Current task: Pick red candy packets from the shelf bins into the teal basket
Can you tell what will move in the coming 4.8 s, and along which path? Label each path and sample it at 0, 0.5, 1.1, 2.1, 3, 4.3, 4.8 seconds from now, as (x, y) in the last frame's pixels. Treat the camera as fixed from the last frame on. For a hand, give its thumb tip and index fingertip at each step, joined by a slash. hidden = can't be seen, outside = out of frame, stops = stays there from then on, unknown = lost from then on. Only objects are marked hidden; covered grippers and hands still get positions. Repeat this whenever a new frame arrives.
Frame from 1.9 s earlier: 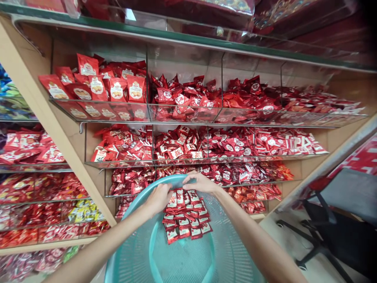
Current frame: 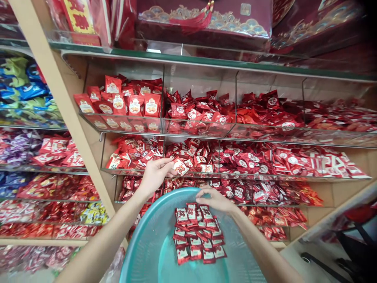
teal plastic basket: (193, 248) (173, 276) (195, 265) (198, 254) (201, 241) (207, 261) (209, 266)
red and white candy packet: (181, 215) (162, 224) (177, 217) (180, 217) (188, 213) (190, 214) hidden
red and white candy packet: (180, 167) (172, 194) (185, 191) (188, 209) (197, 211) (199, 212) hidden
red and white candy packet: hidden hidden hidden hidden hidden (198, 182) (192, 206)
left hand: (175, 162)/(176, 160) (170, 188)/(170, 189) (185, 179)/(182, 187) (197, 199)/(197, 203) (181, 158)/(183, 157) (196, 177)/(195, 181) (193, 204)/(191, 201)
right hand: (197, 200)/(197, 200) (179, 204)/(179, 199) (191, 198)/(193, 199) (193, 193)/(191, 193) (203, 193)/(202, 193) (208, 182)/(202, 192) (206, 185)/(202, 194)

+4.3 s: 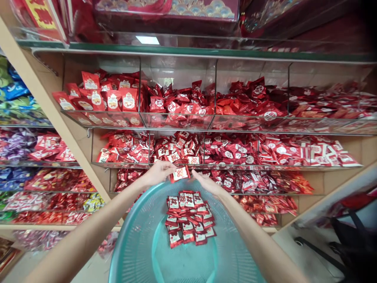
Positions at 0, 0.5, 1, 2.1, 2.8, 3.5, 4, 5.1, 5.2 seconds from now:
teal plastic basket: (185, 242) (186, 246) (183, 245) (183, 228) (186, 228) (181, 241) (183, 244) (181, 236) (180, 235)
red and white candy packet: (180, 174) (175, 196) (176, 195) (179, 196) (181, 195) hidden hidden hidden hidden
red and white candy packet: hidden hidden hidden hidden hidden (180, 185) (185, 187) (187, 196) (188, 196)
left hand: (178, 170)/(178, 173) (175, 194)/(176, 191) (176, 197)/(178, 190) (163, 143)/(166, 145) (167, 142)/(168, 143) (181, 188)/(179, 179) (183, 189)/(180, 192) (190, 188)/(184, 186) (191, 188)/(185, 187)
right hand: (192, 174)/(187, 183) (189, 176)/(187, 185) (186, 179)/(186, 185) (188, 179)/(189, 184) (191, 180)/(191, 183) (186, 173)/(184, 182) (185, 180)/(188, 185) (184, 169)/(181, 181) (184, 170)/(182, 180)

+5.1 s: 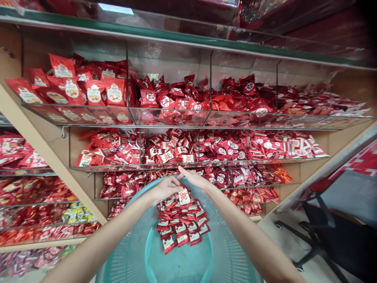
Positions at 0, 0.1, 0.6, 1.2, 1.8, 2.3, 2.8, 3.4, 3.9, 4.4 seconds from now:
red and white candy packet: hidden hidden hidden hidden hidden (178, 177) (178, 188) (183, 189) (190, 189) hidden
left hand: (186, 188)/(179, 186) (186, 188)/(180, 187) (185, 190)/(184, 186) (185, 157)/(178, 156) (166, 146)/(164, 150) (175, 172)/(171, 177) (176, 184)/(174, 191) (185, 186)/(183, 185) (198, 199)/(196, 188) (198, 196)/(194, 186)
right hand: (179, 169)/(176, 181) (179, 169)/(177, 180) (181, 170)/(178, 178) (184, 172)/(182, 180) (183, 176)/(183, 182) (182, 171)/(182, 182) (180, 180)/(182, 185) (182, 169)/(179, 177) (181, 167)/(179, 176) (181, 173)/(183, 179)

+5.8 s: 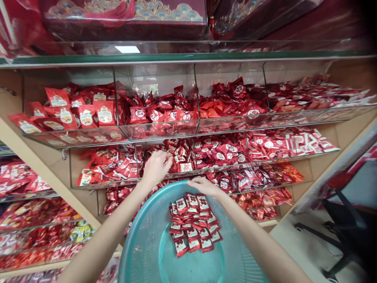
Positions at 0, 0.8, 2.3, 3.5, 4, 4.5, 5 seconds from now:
teal plastic basket: (191, 244) (194, 242) (190, 256) (186, 258) (187, 260) (187, 259) (187, 256)
red and white candy packet: hidden hidden (188, 199) (184, 189) (185, 185) stops
left hand: (171, 159)/(170, 161) (150, 151)/(153, 152) (187, 201)/(188, 203) (204, 206)/(209, 209) (197, 199)/(202, 198) (203, 203)/(207, 203) (219, 221)/(209, 212)
right hand: (188, 182)/(189, 187) (192, 184)/(193, 188) (187, 186)/(194, 193) (185, 177)/(188, 184) (186, 176)/(186, 182) stops

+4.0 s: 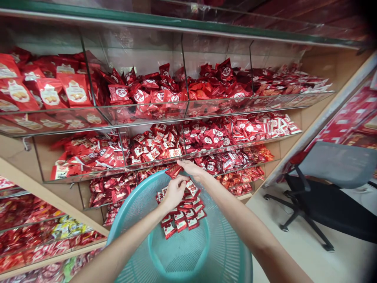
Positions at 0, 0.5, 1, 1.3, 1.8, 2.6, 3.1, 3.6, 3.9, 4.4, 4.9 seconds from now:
teal plastic basket: (178, 234) (179, 234) (179, 231) (179, 231) (177, 230) (177, 230) (178, 230) (177, 229) (176, 228) (177, 225) (177, 221)
red and white candy packet: (174, 171) (174, 169) (175, 170) (174, 170) (174, 171) (173, 172) (174, 175) (175, 176) (192, 185) (198, 184) (188, 184)
left hand: (187, 181)/(191, 180) (192, 184)/(196, 184) (206, 198)/(197, 192) (202, 200)/(200, 197) (198, 206)/(200, 205) (203, 207)/(203, 203) (161, 175)/(160, 170) (167, 170)/(162, 172) (164, 170)/(159, 172) stops
right hand: (175, 161)/(176, 167) (177, 161)/(177, 165) (178, 160)/(177, 166) (176, 161)/(175, 166) (176, 161)/(176, 167) (174, 161)/(178, 168) (174, 163)/(179, 170) (175, 164)/(179, 170) (187, 171)/(190, 179) (195, 169)/(195, 178) (186, 181)/(189, 177)

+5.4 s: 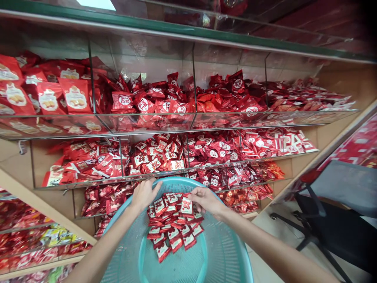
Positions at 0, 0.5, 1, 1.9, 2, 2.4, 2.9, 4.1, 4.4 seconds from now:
teal plastic basket: (174, 242) (174, 234) (175, 226) (170, 220) (171, 225) (177, 245) (175, 261) (186, 279) (206, 258)
red and white candy packet: (187, 205) (192, 200) (191, 205) (187, 204) (186, 205) (194, 208) (197, 216) (215, 241) (232, 227)
left hand: (161, 181)/(157, 181) (160, 182)/(157, 181) (159, 182)/(156, 181) (155, 185)/(152, 183) (154, 185)/(151, 184) (163, 184)/(160, 182) (166, 188)/(164, 186) outside (180, 235)/(184, 224)
right hand: (186, 196)/(192, 198) (193, 192)/(196, 192) (194, 197)/(190, 191) (193, 211)/(188, 200) (200, 198)/(196, 191) (194, 187)/(196, 181) (178, 183)/(183, 186) (199, 195)/(205, 201) (215, 187)/(219, 193)

